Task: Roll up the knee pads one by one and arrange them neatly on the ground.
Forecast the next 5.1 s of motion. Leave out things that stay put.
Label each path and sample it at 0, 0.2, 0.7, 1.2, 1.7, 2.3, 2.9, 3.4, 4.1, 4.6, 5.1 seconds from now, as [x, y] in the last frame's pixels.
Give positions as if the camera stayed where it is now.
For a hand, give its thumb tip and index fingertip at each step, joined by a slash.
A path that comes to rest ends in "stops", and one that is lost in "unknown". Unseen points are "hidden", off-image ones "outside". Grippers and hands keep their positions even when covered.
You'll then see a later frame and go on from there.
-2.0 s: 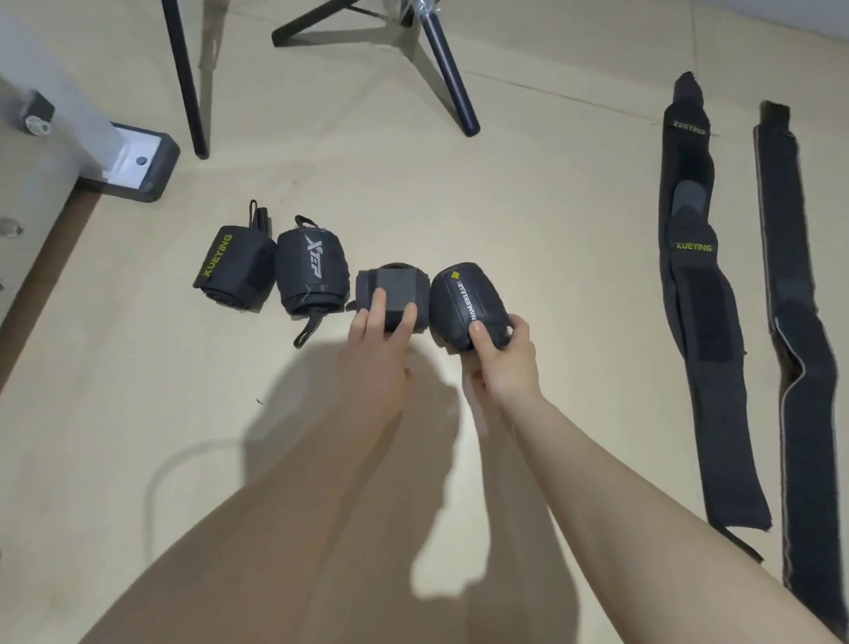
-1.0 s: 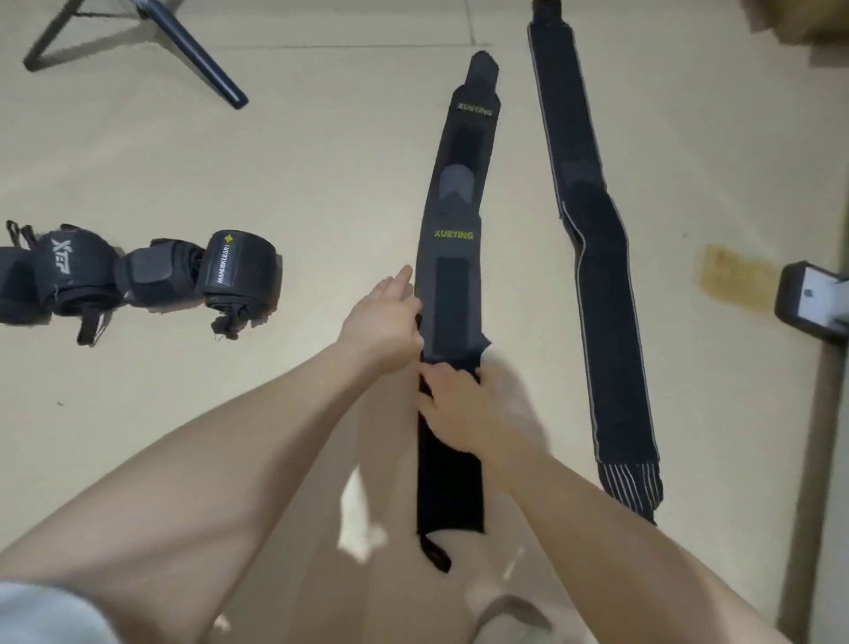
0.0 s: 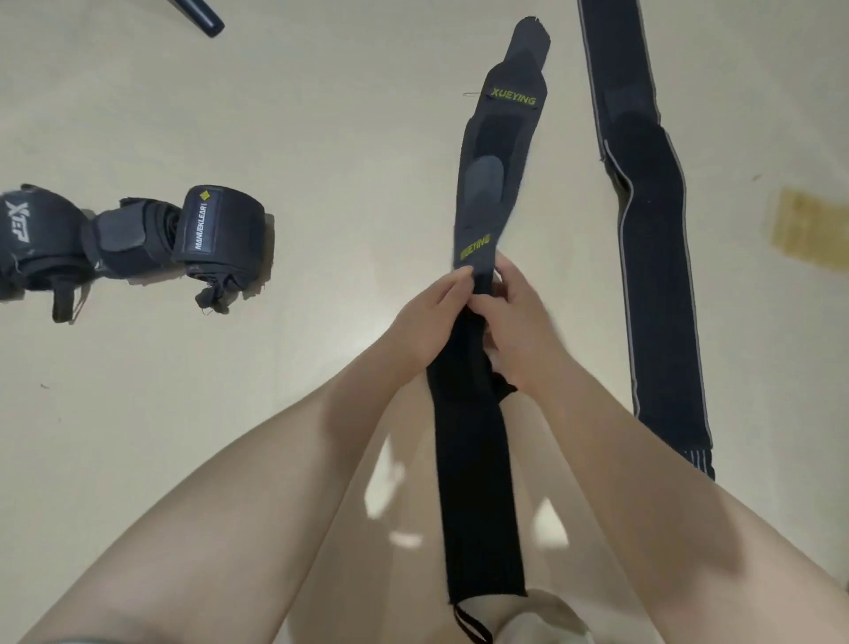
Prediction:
black knee wrap with yellow XUEYING lettering: [471, 325] [486, 292] [425, 332] [420, 308] [414, 274] [421, 268] [377, 227] [375, 253] stops
left hand: [469, 278]/[493, 275] [466, 258]/[491, 275] [443, 328]/[424, 262] [420, 292]/[413, 243] [412, 269]/[412, 184] [407, 251]/[402, 168] [364, 334]/[373, 313] [387, 456]/[377, 450] [395, 435]/[392, 434] [403, 438]/[398, 435] [389, 415]/[383, 417]
right hand: [466, 294]/[471, 250] [456, 284]/[468, 230] [451, 322]/[438, 301] [432, 178]/[441, 159] [447, 112]/[446, 112] [450, 200]/[428, 200] [410, 284]/[386, 251] [439, 509]/[433, 442] [425, 448]/[434, 449] [422, 433]/[425, 428] [441, 431]/[444, 436]

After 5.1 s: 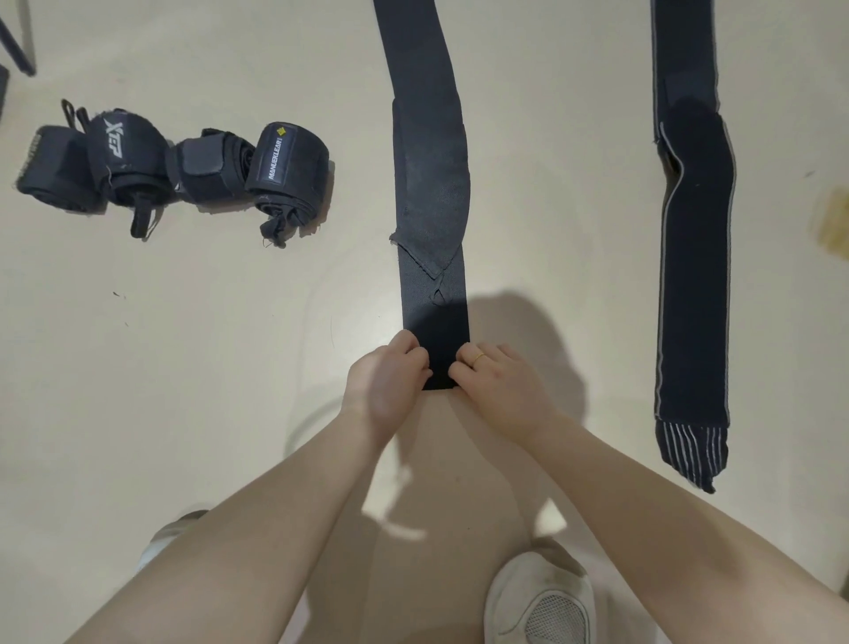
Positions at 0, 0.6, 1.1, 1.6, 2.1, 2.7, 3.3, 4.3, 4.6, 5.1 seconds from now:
black knee wrap with yellow XUEYING lettering: [431, 206] [431, 203] [440, 222] [439, 215] [440, 211] [440, 212] [441, 212] [447, 209] [447, 201] [447, 198]
left hand: [423, 357]/[416, 361] [417, 338]/[415, 333] [428, 368]/[424, 360] [425, 380]/[417, 366] [420, 332]/[416, 323] [420, 329]/[421, 328] [434, 342]/[429, 321] [430, 299]/[424, 293] [424, 276]/[411, 284] [421, 283]/[426, 273]
right hand: [469, 379]/[471, 385] [470, 359]/[466, 365] [465, 356]/[465, 363] [468, 347]/[469, 346] [472, 351]/[465, 346] [454, 347]/[460, 346] [451, 329]/[458, 318] [460, 303]/[469, 305] [482, 306]/[473, 302] [465, 270]/[475, 265]

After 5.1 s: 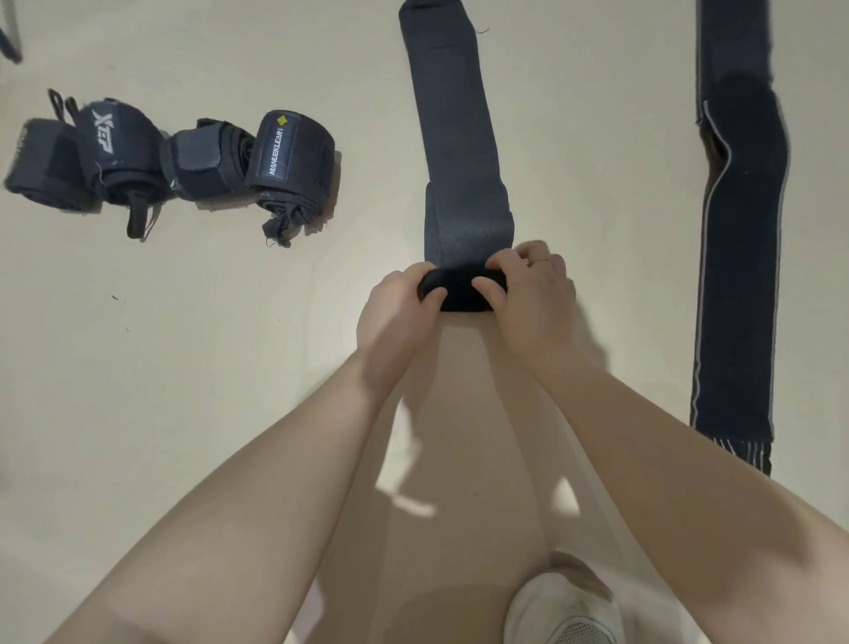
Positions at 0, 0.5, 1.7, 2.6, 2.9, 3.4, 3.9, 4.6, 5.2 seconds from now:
left hand: [435, 286]/[441, 275] [444, 265]/[442, 281] unknown
right hand: [484, 272]/[494, 265] [477, 297]/[474, 254] unknown

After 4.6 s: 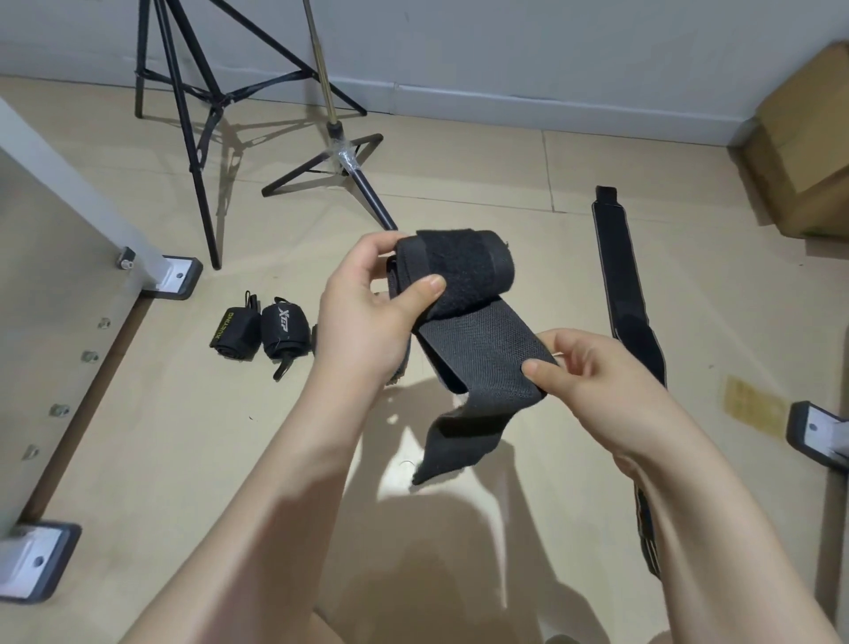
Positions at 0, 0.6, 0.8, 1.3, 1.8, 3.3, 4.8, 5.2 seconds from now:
black knee wrap with yellow XUEYING lettering: [458, 295] [460, 298] [464, 286] [495, 299] [511, 330] [496, 328] [488, 344] [486, 340]
left hand: [437, 273]/[420, 239] [438, 267]/[423, 226] [440, 262]/[425, 220] [475, 294]/[465, 229] [481, 297]/[495, 271] [484, 319]/[483, 286] [478, 320]/[488, 316] [481, 336]/[470, 291]
right hand: [516, 361]/[503, 363] [506, 393]/[497, 383] [502, 387]/[497, 376] [544, 286]/[557, 263] [536, 322]/[558, 280] [511, 344]/[533, 277] [477, 360]/[504, 296] [514, 321]/[491, 311]

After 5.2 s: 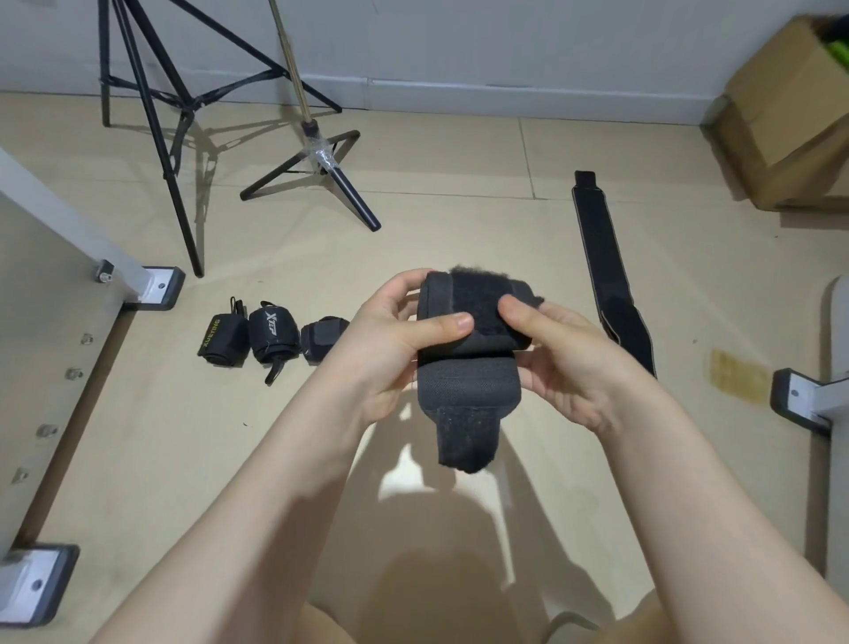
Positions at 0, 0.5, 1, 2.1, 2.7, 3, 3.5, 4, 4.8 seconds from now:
black knee wrap with yellow XUEYING lettering: [474, 328] [478, 322] [455, 321] [487, 304] [468, 281] [436, 282] [436, 364] [417, 355] [417, 353]
black knee wrap with gray edges and striped end: [620, 316] [620, 316] [620, 316] [620, 316] [620, 316] [620, 316] [620, 316] [620, 316] [649, 356]
left hand: [468, 325]/[454, 281] [462, 306]/[467, 305] [447, 286]/[435, 290] [479, 324]/[468, 299] [479, 321]/[447, 272] [416, 289]/[397, 265] [395, 372]/[392, 335] [368, 387]/[381, 361] [536, 392]/[533, 390]
right hand: [499, 307]/[477, 299] [494, 361]/[492, 286] [460, 361]/[463, 359] [473, 312]/[503, 288] [470, 282]/[466, 281] [442, 288]/[430, 280] [430, 338]/[433, 357] [421, 341]/[436, 346] [620, 391]/[635, 372]

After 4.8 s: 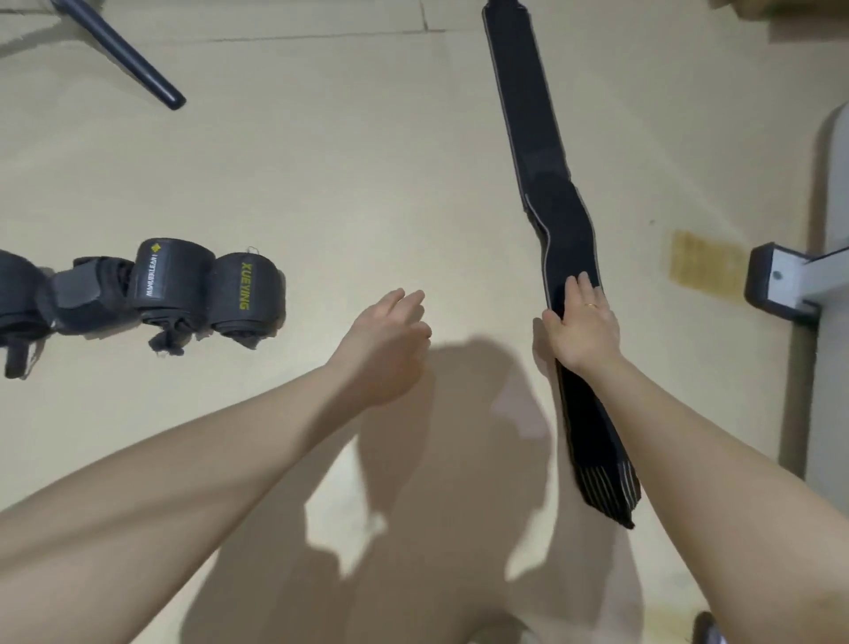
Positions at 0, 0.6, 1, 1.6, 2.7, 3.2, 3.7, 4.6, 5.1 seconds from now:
black knee wrap with gray edges and striped end: [568, 259] [474, 306] [463, 302] [460, 321] [460, 303] [459, 299] [463, 300] [490, 308] [481, 305]
left hand: [421, 332]/[424, 327] [452, 343]/[471, 304] [420, 413]/[422, 415] [426, 589]/[420, 502] [421, 487]/[424, 488] [440, 446]/[431, 450] [442, 445]/[431, 440] [446, 446]/[441, 423] [444, 420]/[441, 415]
right hand: [550, 308]/[571, 278] [444, 386]/[440, 354] [468, 388]/[457, 382] [467, 608]/[469, 536] [464, 508]/[473, 499] [465, 451]/[471, 450] [474, 464]/[466, 453] [466, 440]/[475, 434] [476, 464]/[479, 450]

